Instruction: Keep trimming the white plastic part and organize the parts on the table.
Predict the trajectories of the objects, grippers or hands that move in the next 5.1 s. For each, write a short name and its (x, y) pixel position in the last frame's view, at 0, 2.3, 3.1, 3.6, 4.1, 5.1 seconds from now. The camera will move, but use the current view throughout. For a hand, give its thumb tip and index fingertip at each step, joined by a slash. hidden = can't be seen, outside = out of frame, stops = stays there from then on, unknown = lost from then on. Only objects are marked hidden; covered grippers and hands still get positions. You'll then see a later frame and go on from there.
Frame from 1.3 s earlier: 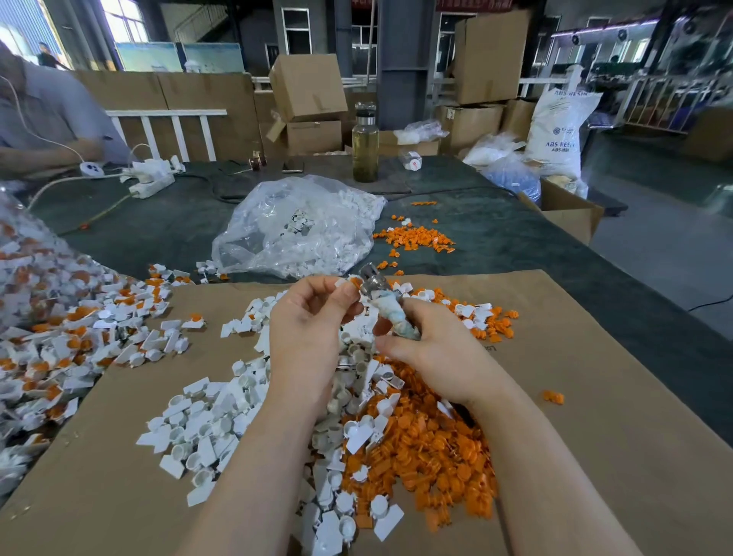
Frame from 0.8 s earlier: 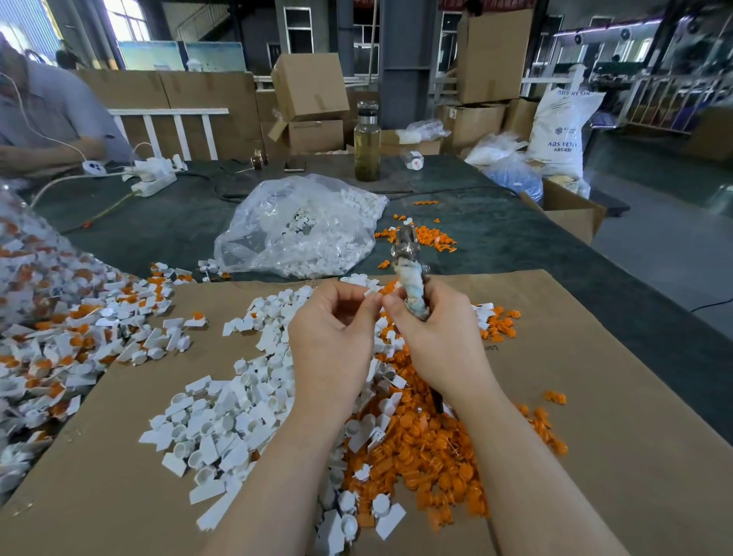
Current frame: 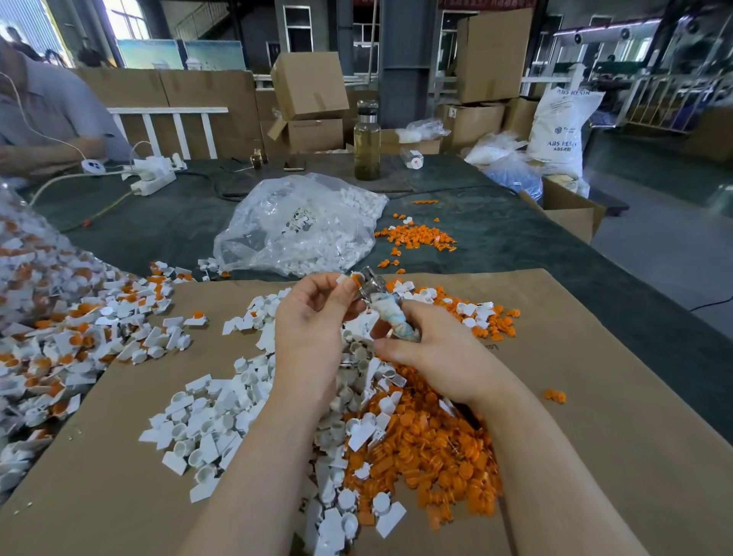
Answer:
red-handled cutting pliers wrapped in tape: (389, 310) (389, 307) (371, 301) (426, 304) (412, 316) (400, 275)
left hand: (349, 281)/(351, 285) (263, 281)/(267, 284) (365, 270)/(360, 282) (316, 336)/(273, 323) (337, 349)/(333, 314) (385, 313)/(387, 302)
right hand: (368, 342)/(379, 339) (378, 328)/(392, 324) (383, 330)/(384, 317) (448, 345)/(450, 351) (443, 352)/(445, 355) (386, 319)/(386, 319)

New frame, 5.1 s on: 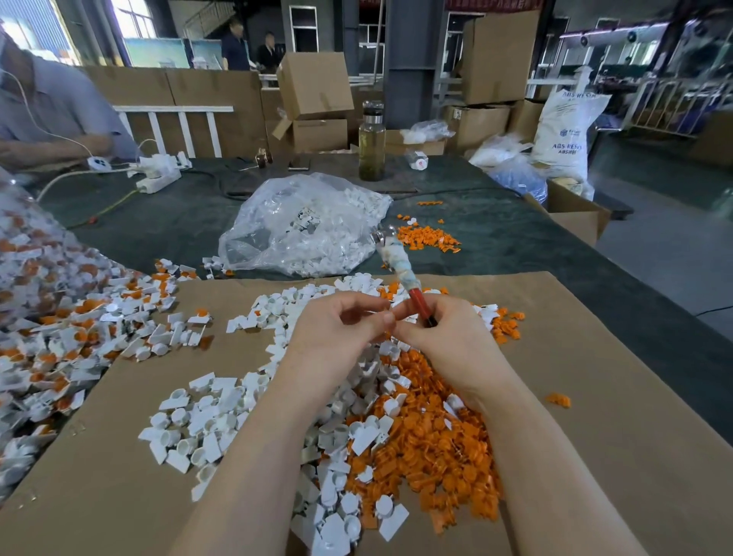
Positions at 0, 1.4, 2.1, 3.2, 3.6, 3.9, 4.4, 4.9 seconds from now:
red-handled cutting pliers wrapped in tape: (405, 275) (417, 265) (423, 260) (428, 252) (431, 249) (425, 254) (412, 258) (395, 289)
small white and orange plastic part: hidden hidden (370, 313) (385, 285) (394, 281) (393, 283) (369, 282) (339, 272)
left hand: (390, 314)/(392, 302) (362, 358)/(377, 335) (372, 313)/(378, 309) (385, 295)/(381, 288) (392, 285)/(392, 281) (394, 286)/(397, 281) (366, 283)/(366, 281) (337, 274)/(334, 272)
right hand: (390, 319)/(390, 319) (393, 297)/(396, 309) (394, 292)/(398, 303) (397, 282)/(402, 286) (404, 280)/(407, 285) (400, 282)/(405, 294) (391, 302)/(386, 298) (388, 338)/(386, 336)

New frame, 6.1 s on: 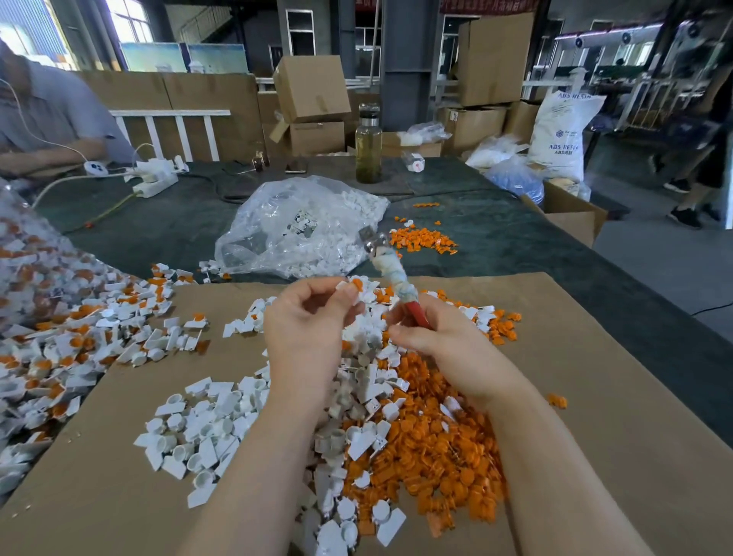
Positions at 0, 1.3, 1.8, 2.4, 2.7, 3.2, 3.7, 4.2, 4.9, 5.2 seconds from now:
red-handled cutting pliers wrapped in tape: (399, 283) (376, 311) (407, 291) (401, 318) (398, 325) (406, 311) (410, 288) (419, 289) (383, 342) (390, 322)
small white and orange plastic part: (350, 284) (320, 278) (196, 325) hidden hidden hidden hidden hidden hidden hidden
left hand: (348, 287)/(348, 285) (320, 283)/(316, 279) (200, 332)/(209, 322) (251, 293)/(254, 293) (347, 341)/(333, 332) (331, 345)/(338, 332) (334, 344)/(330, 340) (353, 338)/(333, 336) (352, 310)/(335, 311) (345, 306)/(334, 312)
right hand: (386, 330)/(386, 325) (391, 353)/(399, 355) (414, 328)/(421, 336) (405, 339)/(423, 354) (406, 345)/(420, 351) (406, 333)/(424, 346) (397, 323)/(409, 315) (416, 314)/(420, 327) (398, 371)/(404, 364) (396, 343)/(420, 355)

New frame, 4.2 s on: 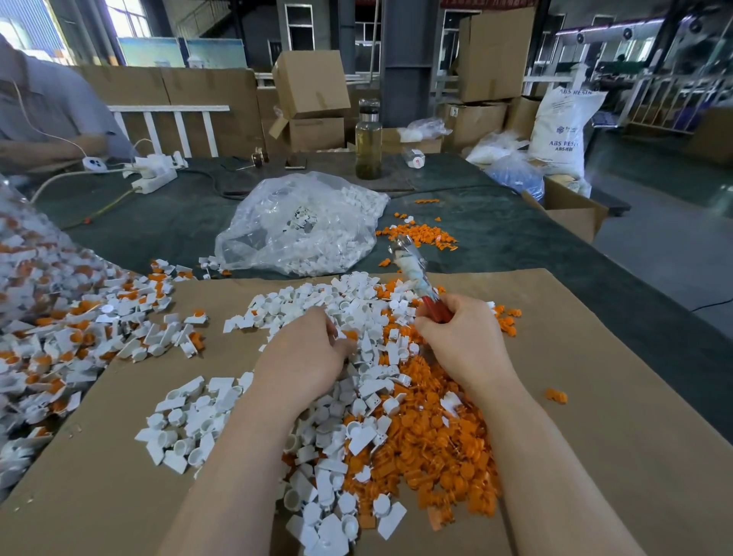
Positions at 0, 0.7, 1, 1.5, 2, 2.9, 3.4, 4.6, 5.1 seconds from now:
red-handled cutting pliers wrapped in tape: (420, 284) (384, 338) (390, 317) (420, 257) (406, 264) (406, 263) (397, 264) (382, 310) (394, 298)
small white and orange plastic part: hidden (341, 307) (341, 301) (382, 305) (383, 293) (385, 287) (372, 291) (331, 273) (280, 277)
left hand: (354, 333)/(333, 332) (352, 305)/(336, 307) (346, 301)/(335, 307) (377, 306)/(377, 307) (383, 298)/(381, 299) (388, 289)/(385, 291) (368, 287)/(365, 293) (328, 276)/(330, 279) (279, 277)/(280, 280)
right hand: (417, 310)/(421, 322) (399, 367)/(405, 360) (396, 339)/(421, 351) (394, 287)/(397, 298) (390, 287)/(395, 283) (390, 289)/(397, 295) (385, 299)/(383, 298) (394, 357)/(392, 348) (391, 335)/(406, 336)

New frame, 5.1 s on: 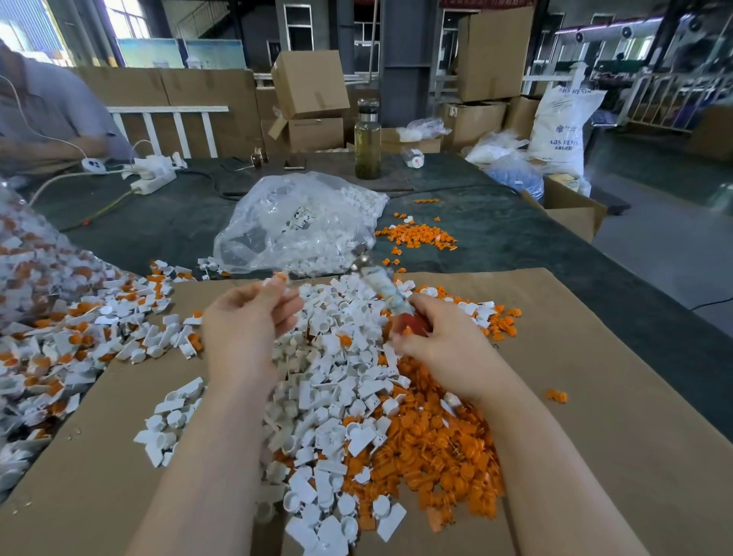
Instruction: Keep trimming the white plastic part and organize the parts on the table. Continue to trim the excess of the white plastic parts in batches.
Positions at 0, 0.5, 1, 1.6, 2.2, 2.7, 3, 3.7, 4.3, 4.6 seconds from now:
red-handled cutting pliers wrapped in tape: (393, 298) (425, 275) (427, 293) (406, 326) (417, 265) (410, 262) (411, 262) (407, 265) (394, 275) (392, 301)
small white and orange plastic part: hidden hidden hidden hidden (348, 292) (378, 292) (382, 289) (386, 294) (364, 294) (332, 279)
left hand: (277, 278)/(279, 281) (187, 351)/(194, 350) (279, 340)/(278, 334) (299, 304)/(306, 296) (345, 283)/(355, 300) (380, 299)/(373, 294) (380, 294)/(378, 288) (392, 294)/(391, 288) (363, 291)/(362, 290) (334, 284)/(330, 277)
right hand: (390, 335)/(405, 336) (422, 315)/(422, 311) (435, 325)/(442, 339) (412, 359)/(427, 358) (396, 294)/(400, 304) (392, 286)/(403, 292) (395, 287)/(407, 297) (392, 291)/(400, 292) (384, 319)/(379, 309) (386, 351)/(383, 338)

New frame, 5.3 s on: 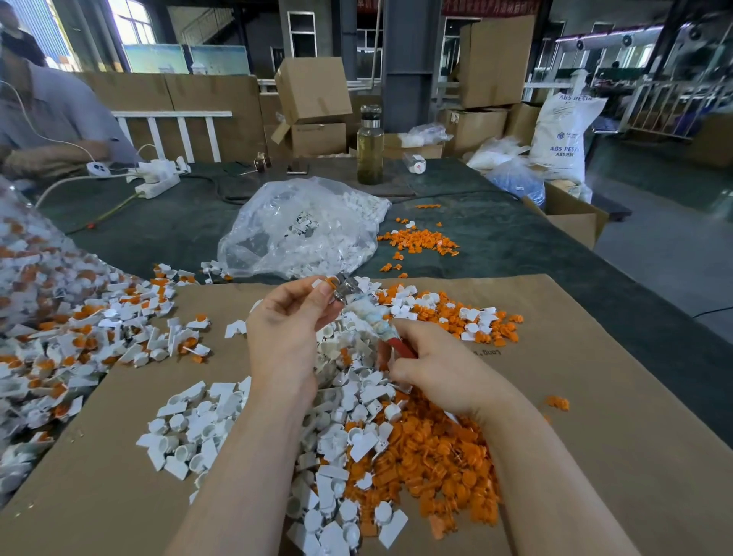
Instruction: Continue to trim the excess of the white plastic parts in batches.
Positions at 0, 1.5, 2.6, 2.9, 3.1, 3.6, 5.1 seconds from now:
red-handled cutting pliers wrapped in tape: (374, 319) (407, 317) (386, 332) (398, 319) (407, 289) (411, 285) (415, 272)
left hand: (327, 288)/(324, 282) (327, 333)/(305, 325) (357, 343)/(362, 338) (347, 325)/(353, 327) (343, 318)/(347, 322) (352, 338)/(360, 335) (372, 309)/(368, 289)
right hand: (388, 371)/(382, 362) (418, 347)/(431, 358) (408, 354)/(413, 353) (408, 340)/(418, 349) (405, 335)/(421, 340) (402, 317)/(406, 321) (396, 304)/(399, 309)

